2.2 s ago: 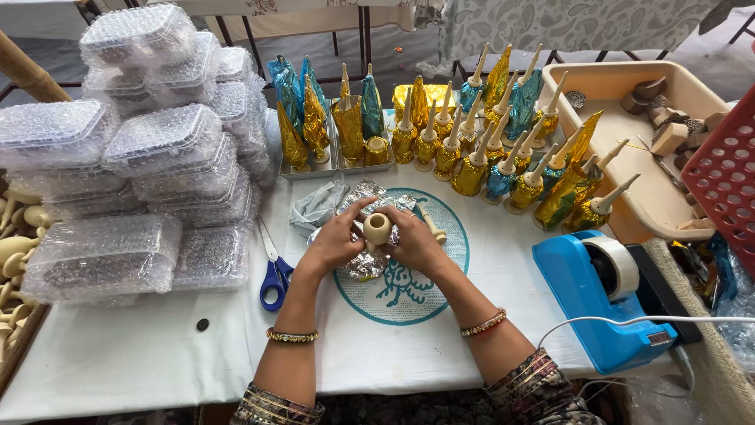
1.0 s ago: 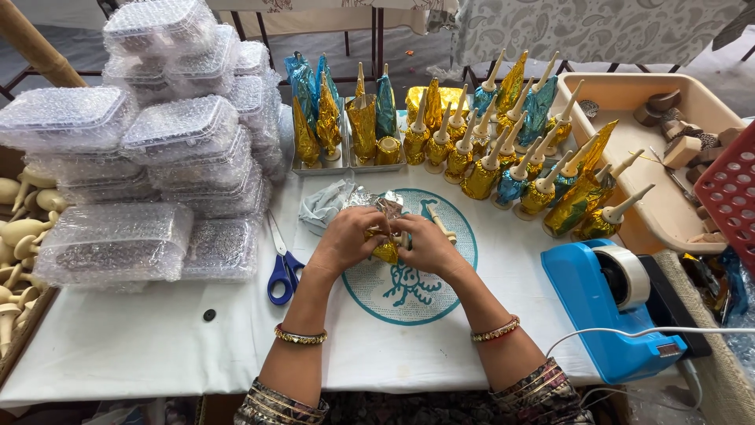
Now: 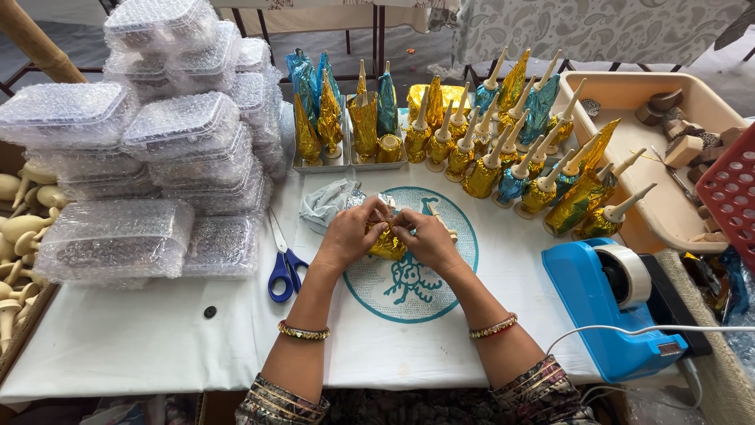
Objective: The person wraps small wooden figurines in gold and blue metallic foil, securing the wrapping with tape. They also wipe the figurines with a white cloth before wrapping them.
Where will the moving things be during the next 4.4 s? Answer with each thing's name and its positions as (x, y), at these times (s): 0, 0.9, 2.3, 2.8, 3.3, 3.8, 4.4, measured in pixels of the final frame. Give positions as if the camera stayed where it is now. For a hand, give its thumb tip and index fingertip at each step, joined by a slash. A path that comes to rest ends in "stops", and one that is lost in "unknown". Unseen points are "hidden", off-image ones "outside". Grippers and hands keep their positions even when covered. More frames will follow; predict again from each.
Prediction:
left hand: (386, 225)/(383, 216) (385, 256)/(391, 234) (387, 249)/(388, 208) (374, 257)/(375, 237) (369, 240)/(376, 223) (366, 248)/(372, 223) (371, 241)/(376, 217)
right hand: (393, 228)/(394, 228) (395, 215)/(402, 187) (381, 255)/(380, 203) (385, 248)/(381, 197) (389, 244)/(379, 199) (391, 244)/(374, 216) (386, 246)/(376, 205)

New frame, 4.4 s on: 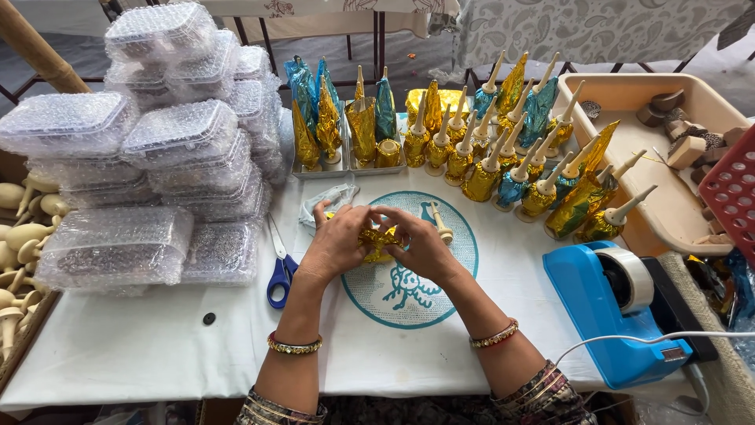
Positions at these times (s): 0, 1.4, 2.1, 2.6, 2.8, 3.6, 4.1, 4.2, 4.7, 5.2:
gold and silver foil sheet: (375, 242) (375, 248) (379, 246) (375, 248) (376, 249) (376, 252) stops
left hand: (368, 245)/(373, 221) (365, 248)/(375, 240) (369, 236)/(372, 229) (375, 232)/(373, 228) (374, 232)/(372, 227) (379, 257)/(376, 236) (379, 258)/(380, 219) (381, 260)/(379, 221) (378, 272)/(365, 249) (376, 268)/(359, 259)
right hand: (384, 250)/(373, 209) (384, 247)/(375, 223) (388, 250)/(376, 222) (380, 239)/(380, 227) (385, 236)/(384, 228) (385, 231)/(384, 218) (384, 236)/(383, 219) (384, 237)/(382, 222) (381, 234)/(380, 235) (383, 233)/(383, 234)

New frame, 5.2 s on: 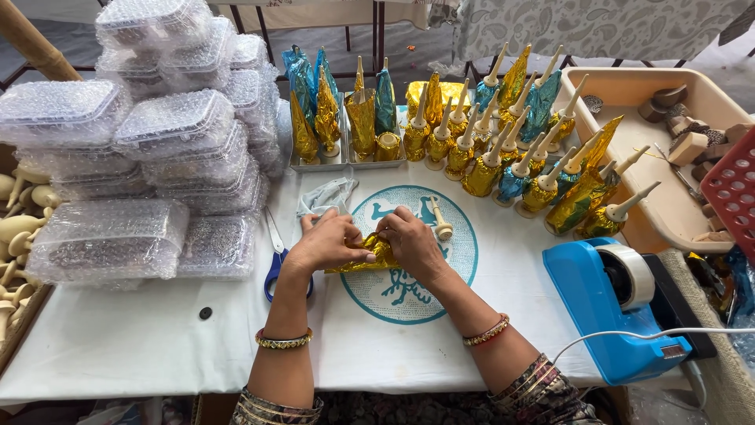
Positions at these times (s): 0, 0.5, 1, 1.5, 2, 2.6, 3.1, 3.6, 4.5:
gold and silver foil sheet: (373, 253) (371, 250) (376, 252) (374, 233) (375, 229) (375, 236) stops
left hand: (375, 265)/(358, 255) (382, 259)/(378, 214) (379, 270)/(376, 237) (377, 246)/(374, 224) (367, 234)/(367, 228) (366, 231)/(372, 223) (369, 238)/(373, 230) (380, 242)/(376, 220) (374, 243)/(370, 226)
right hand: (382, 230)/(382, 231) (382, 230)/(382, 230) (385, 225)/(384, 225) (384, 238)/(384, 232) (385, 240)/(384, 234) (382, 229)/(387, 229) (381, 232)/(384, 220) (379, 241)/(378, 226) (378, 252)/(375, 224)

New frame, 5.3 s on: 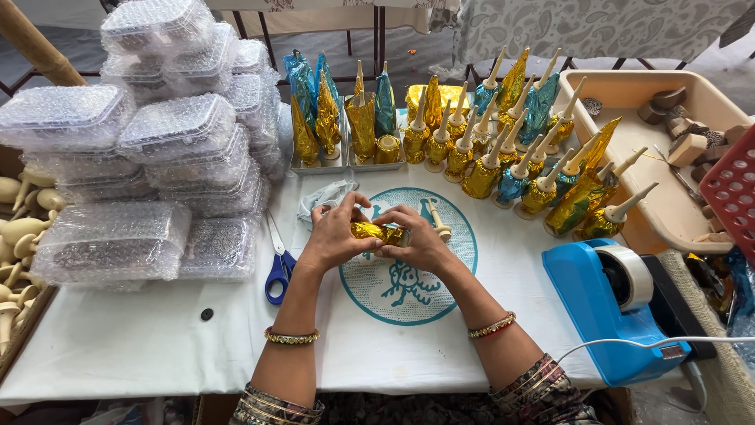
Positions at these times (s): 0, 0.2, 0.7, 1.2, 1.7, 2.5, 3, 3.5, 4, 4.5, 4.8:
gold and silver foil sheet: (376, 233) (375, 227) (386, 197) (374, 202) (365, 199) (358, 197) stops
left hand: (379, 245)/(369, 206) (381, 236)/(371, 201) (367, 210)/(352, 180) (388, 224)/(385, 213) (377, 214)/(373, 202) (372, 212)/(366, 199) (372, 212)/(366, 200) (370, 211)/(365, 198) stops
right hand: (374, 254)/(374, 225) (376, 249)/(379, 222) (394, 221)/(397, 199) (388, 229)/(393, 203) (393, 228)/(393, 202) (389, 220)/(400, 198) (393, 220)/(402, 216) (396, 216)/(397, 219) (395, 223)/(395, 226) (391, 225)/(393, 225) (387, 224)/(390, 222)

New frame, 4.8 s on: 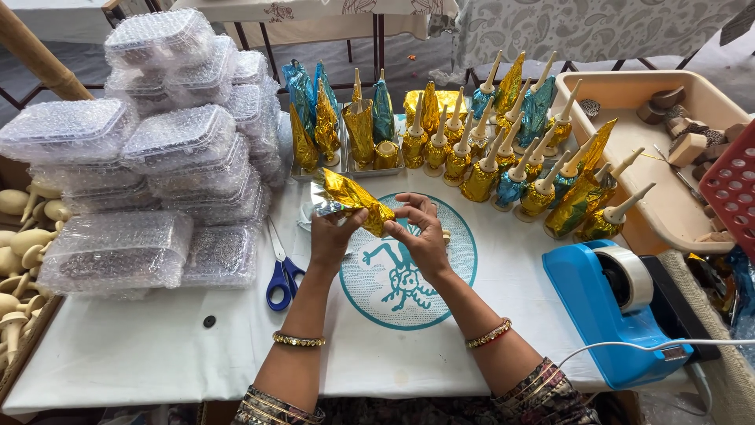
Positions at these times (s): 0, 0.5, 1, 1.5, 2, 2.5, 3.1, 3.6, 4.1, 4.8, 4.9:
gold and silver foil sheet: (354, 201) (356, 199) (368, 206) (374, 213) stops
piece of clear tape: hidden hidden hidden hidden hidden (643, 301) (656, 293) (670, 339) (667, 346) (421, 239) (405, 232)
left hand: (365, 214)/(358, 200) (379, 215)/(368, 204) (386, 222)/(375, 209) (386, 236)/(373, 213) (390, 241)/(371, 220) (386, 237)/(364, 220) (384, 237)/(365, 219) (382, 238)/(358, 226) (384, 235)/(365, 217) (390, 228)/(378, 209) (387, 224)/(375, 210)
right hand: (386, 227)/(388, 225) (382, 224)/(391, 214) (383, 224)/(388, 214) (409, 216)/(405, 210) (741, 302)/(737, 298) (647, 310)/(650, 324) (667, 305)/(663, 305) (671, 343)/(689, 323) (661, 353)/(680, 343) (433, 246)/(430, 243) (409, 236)/(408, 235)

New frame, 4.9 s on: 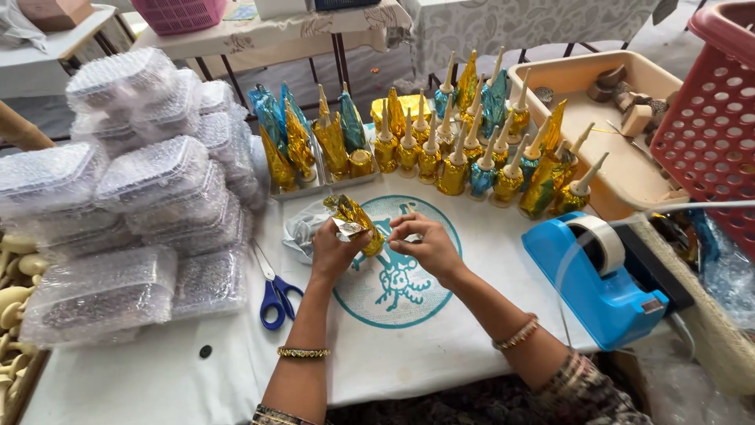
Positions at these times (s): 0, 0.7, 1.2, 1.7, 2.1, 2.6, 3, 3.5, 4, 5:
gold and silver foil sheet: (355, 224) (357, 222) (363, 223) (367, 221) (372, 224) (376, 227) (381, 220) (386, 219) (385, 223) (394, 233)
left hand: (370, 235)/(357, 222) (374, 232)/(367, 222) (373, 233)/(367, 218) (389, 236)/(374, 222) (373, 232)/(348, 187) (367, 210)/(364, 200) (391, 248)/(376, 213) (394, 246)/(378, 227) (381, 250)/(380, 225) (378, 246)/(380, 242)
right hand: (392, 243)/(391, 241) (378, 230)/(388, 212) (392, 216)/(388, 216) (378, 248)/(378, 212) (378, 252)/(379, 217) (376, 254)/(377, 223) (383, 246)/(385, 215) (395, 243)/(392, 224) (401, 241)/(395, 227) (402, 243)/(394, 238)

